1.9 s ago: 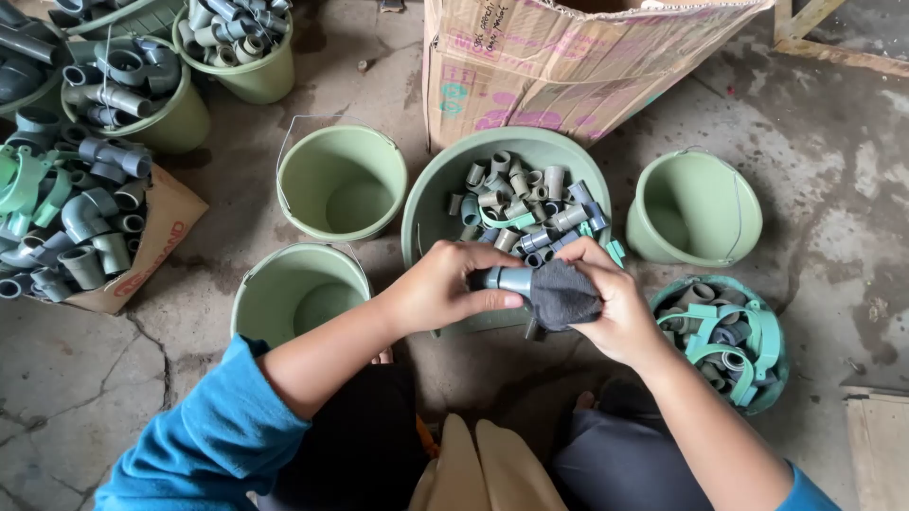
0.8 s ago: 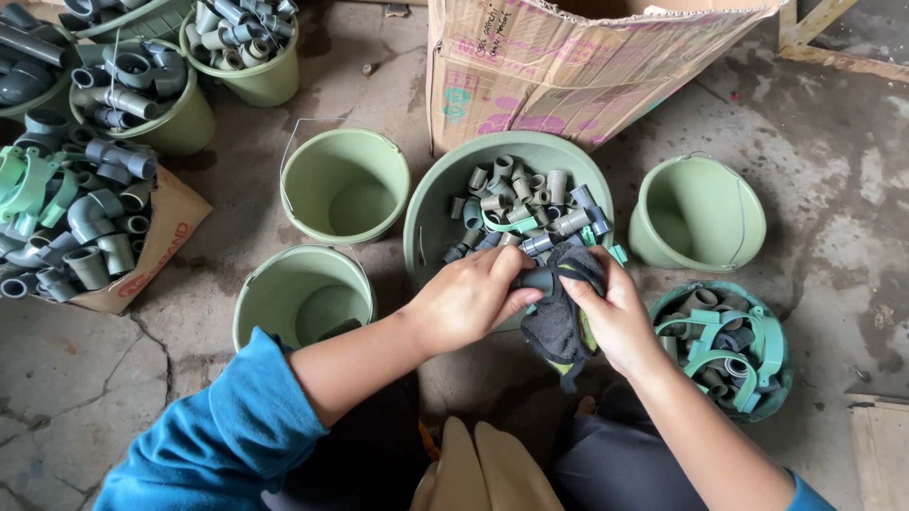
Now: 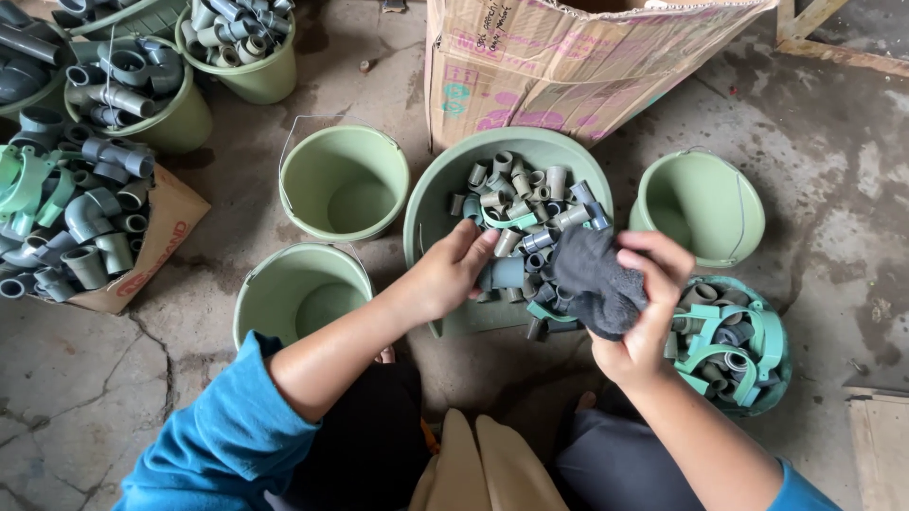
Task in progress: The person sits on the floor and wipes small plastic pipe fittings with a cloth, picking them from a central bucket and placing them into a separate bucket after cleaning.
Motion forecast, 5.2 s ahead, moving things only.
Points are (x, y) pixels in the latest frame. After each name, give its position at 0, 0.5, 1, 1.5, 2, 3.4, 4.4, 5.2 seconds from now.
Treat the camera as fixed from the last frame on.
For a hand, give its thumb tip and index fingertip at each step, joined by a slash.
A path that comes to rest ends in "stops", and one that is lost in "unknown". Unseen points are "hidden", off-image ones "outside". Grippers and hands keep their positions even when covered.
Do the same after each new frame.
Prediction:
dark gray and lime cloth: (596, 280) (543, 295) (568, 390) (532, 279) (549, 401) (318, 482) (265, 331) (447, 283)
small blue-gray pipe fitting: (503, 274) hidden hidden hidden hidden (149, 433) (267, 327) (290, 331)
left hand: (495, 232)/(493, 260) (525, 262)/(513, 261) (544, 349)/(544, 316) (514, 253)/(504, 292) (525, 329)/(511, 314) (60, 464)/(162, 409) (221, 310)/(270, 327) (291, 342)/(277, 340)
right hand: (583, 298)/(623, 254) (524, 319)/(559, 250) (539, 389)/(537, 363) (536, 308)/(546, 264) (515, 391)/(505, 354) (277, 472)/(293, 477) (247, 340)/(241, 297) (419, 278)/(426, 246)

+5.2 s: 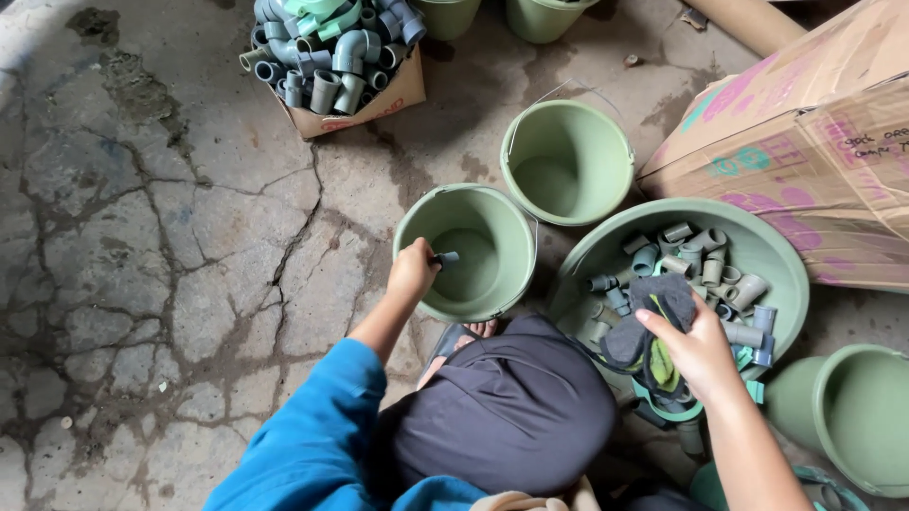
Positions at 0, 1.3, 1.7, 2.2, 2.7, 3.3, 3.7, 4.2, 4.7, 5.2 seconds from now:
dark gray and lime cloth: (653, 338) (778, 485) outside (793, 508) (769, 449) (731, 374) (769, 391) (746, 417) (800, 402) (733, 432)
teal-gray pipe coupling: (643, 261) (643, 261) (643, 265) (641, 272) (640, 280) (737, 349) (780, 330) (766, 367) (779, 373) (744, 428)
left hand: (438, 267)/(428, 257) (578, 272)/(574, 272) (633, 266)/(640, 257) (634, 250)/(636, 250) (616, 271)/(618, 265) (710, 362)/(741, 302) (737, 355)/(800, 276) (763, 335)/(747, 316) (765, 394)/(762, 333) (750, 483)/(764, 406)
right hand: (633, 316)/(651, 290) (821, 468)/(776, 448) (843, 505)/(792, 481) (844, 505)/(817, 483) (812, 463)/(782, 430) (778, 369)/(737, 344) (872, 407)/(814, 367) (824, 387)/(786, 371) (730, 442)/(850, 362) (682, 430)/(751, 391)

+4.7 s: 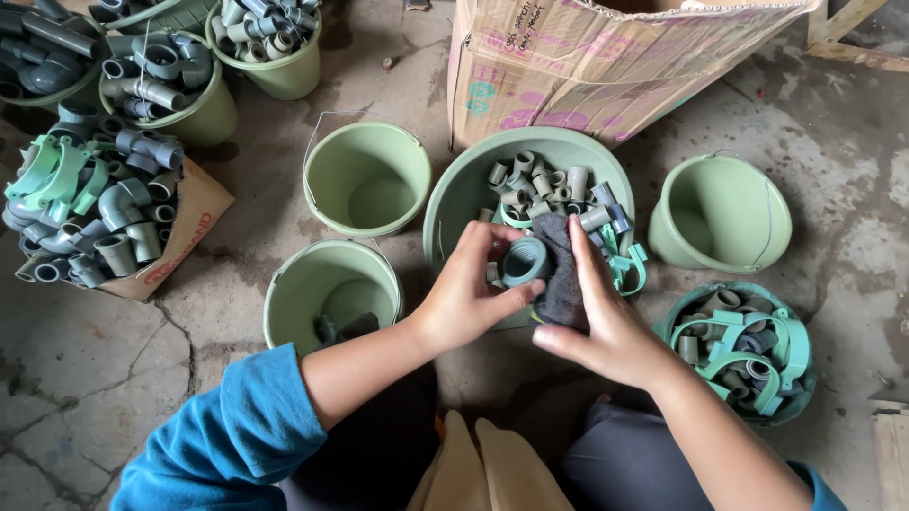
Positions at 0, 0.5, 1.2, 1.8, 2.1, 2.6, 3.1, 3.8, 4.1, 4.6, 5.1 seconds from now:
dark gray and lime cloth: (561, 273) (559, 322) (590, 386) (602, 289) (567, 303) (575, 338) (613, 294) (619, 294) (589, 348) (617, 261) (576, 281)
teal-gray pipe coupling: (524, 264) (533, 322) (548, 359) (537, 257) (574, 267) (585, 250) (571, 303) (594, 273) (568, 271) (551, 275) (549, 284)
left hand: (535, 284)/(515, 237) (551, 364)/(532, 296) (551, 371)/(559, 333) (513, 232)/(534, 243) (554, 276)/(541, 256) (568, 285)/(560, 241) (572, 328)/(580, 279) (569, 295)/(561, 240) (544, 248)/(566, 213) (557, 315)/(548, 251) (555, 339)/(559, 299)
right hand: (537, 338)/(572, 220) (530, 346)/(548, 282) (558, 397)/(532, 356) (570, 282)/(593, 257) (558, 272)/(552, 287) (568, 266)/(567, 282) (568, 319)/(578, 242) (669, 260)/(627, 231) (606, 239)/(593, 249) (635, 268)/(631, 196) (554, 268)/(564, 255)

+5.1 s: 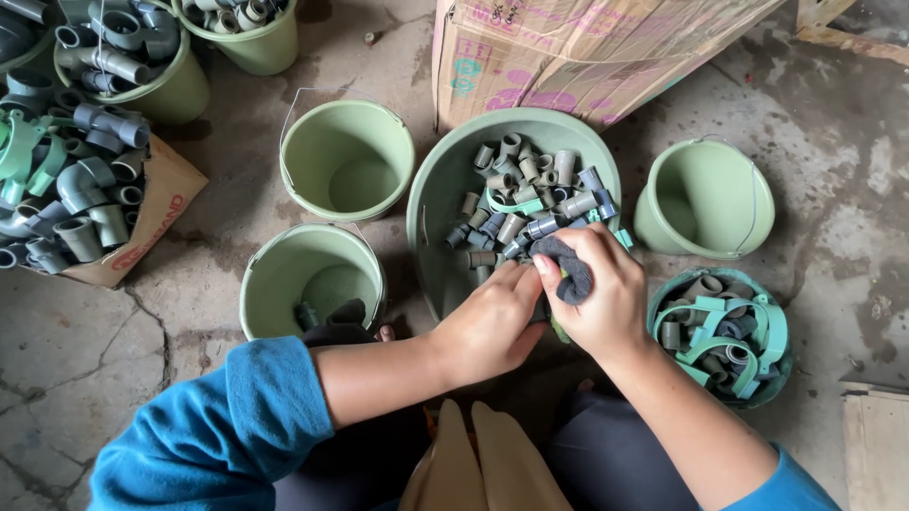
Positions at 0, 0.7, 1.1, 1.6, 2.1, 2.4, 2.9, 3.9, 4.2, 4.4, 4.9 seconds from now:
dark gray and lime cloth: (564, 270) (604, 262) (574, 292) (600, 342) (581, 315) (593, 313) (591, 302) (580, 286) (609, 330) (627, 313) (590, 319)
teal-gray pipe coupling: (536, 272) (533, 286) (533, 292) (537, 248) (560, 259) (542, 271) (522, 296) (534, 275) (541, 245) (519, 224) (549, 266)
left hand: (542, 328)/(546, 288) (542, 298)/(542, 280) (542, 329)/(534, 263) (536, 264)/(530, 225) (554, 271)/(551, 249) (557, 304)/(547, 252) (529, 267)/(546, 296) (558, 306)/(567, 249) (528, 274)/(523, 207) (480, 197)/(525, 189) (537, 265)/(543, 231)
right hand: (542, 256)/(553, 243) (651, 268)/(591, 202) (555, 266)/(543, 258) (599, 253)/(568, 274) (567, 276)/(573, 254) (577, 301)/(571, 274) (568, 289)/(559, 291) (576, 277)/(585, 226) (633, 265)/(602, 240) (649, 298)/(635, 256) (592, 274)/(596, 263)

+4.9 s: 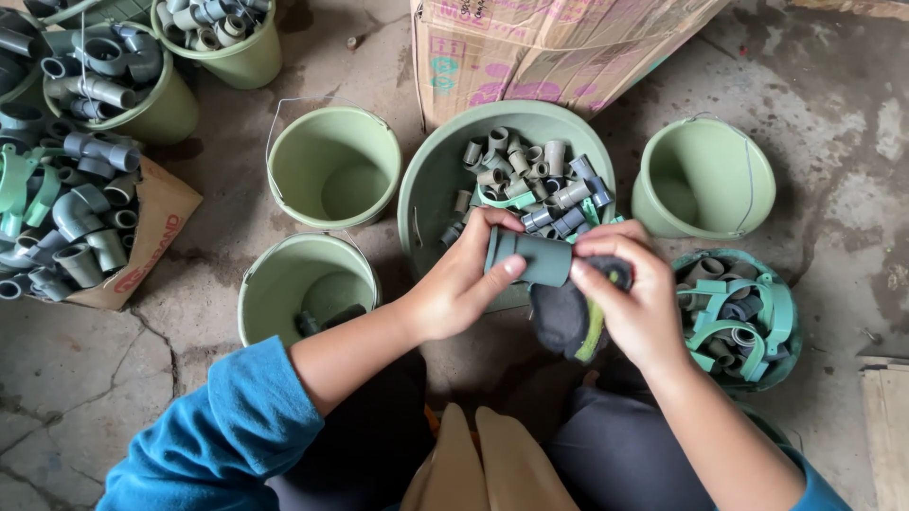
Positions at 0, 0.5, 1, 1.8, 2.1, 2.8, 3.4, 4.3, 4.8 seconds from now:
dark gray and lime cloth: (575, 309) (566, 317) (555, 290) (579, 295) (579, 315) (602, 322) (580, 276) (589, 289) (633, 337)
teal-gray pipe coupling: (528, 258) (536, 276) (530, 260) (518, 283) (533, 276) (312, 240) (301, 311) hidden hidden
left hand: (515, 259)/(521, 223) (514, 243)/(514, 262) (522, 263)/(508, 237) (506, 231)/(514, 294) (533, 291)/(531, 246) (318, 264)/(292, 225) (317, 322)/(293, 316) (328, 302)/(319, 296) (438, 240)/(436, 224)
right hand: (574, 264)/(579, 252) (578, 245)/(589, 249) (583, 229)/(579, 232) (555, 297)/(558, 275) (568, 236)/(560, 240) (578, 244)/(563, 248) (562, 241)/(552, 242) (596, 210)/(567, 232) (660, 316)/(624, 293)

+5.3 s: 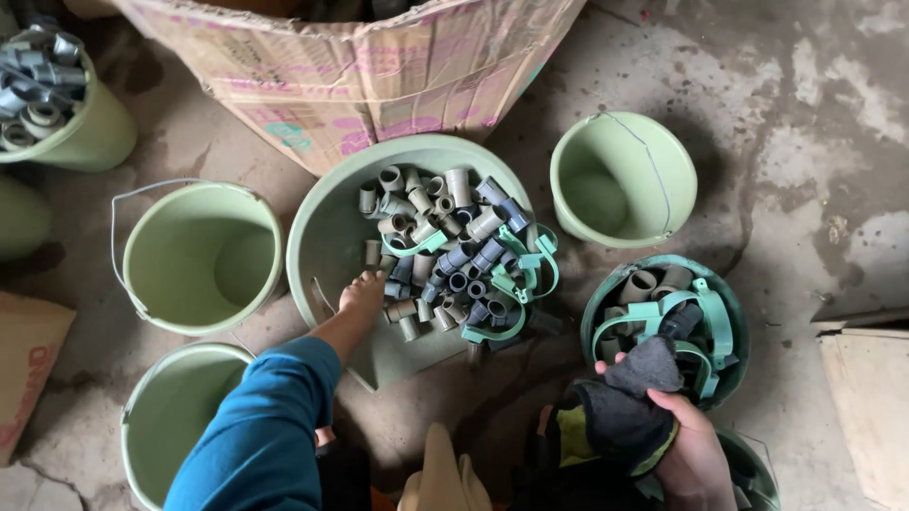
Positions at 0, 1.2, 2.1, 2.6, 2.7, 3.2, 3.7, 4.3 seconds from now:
dark gray and lime cloth: (621, 412) outside outside (527, 506) outside outside (488, 490) outside
gray threaded pipe adapter: hidden (415, 451) (446, 468) (465, 479) (476, 496) (451, 450) (394, 421) (424, 463)
left hand: (376, 290)/(378, 274) (426, 481)/(433, 420) outside (440, 455)/outside outside/(423, 505) outside/(410, 471) (361, 498)/(338, 480) outside
right hand: (650, 387)/(617, 358) (452, 464)/(438, 402) (444, 498)/(455, 467) (501, 503)/(507, 465) (524, 455)/(525, 421) outside/(535, 465) (478, 487)/(468, 463) outside

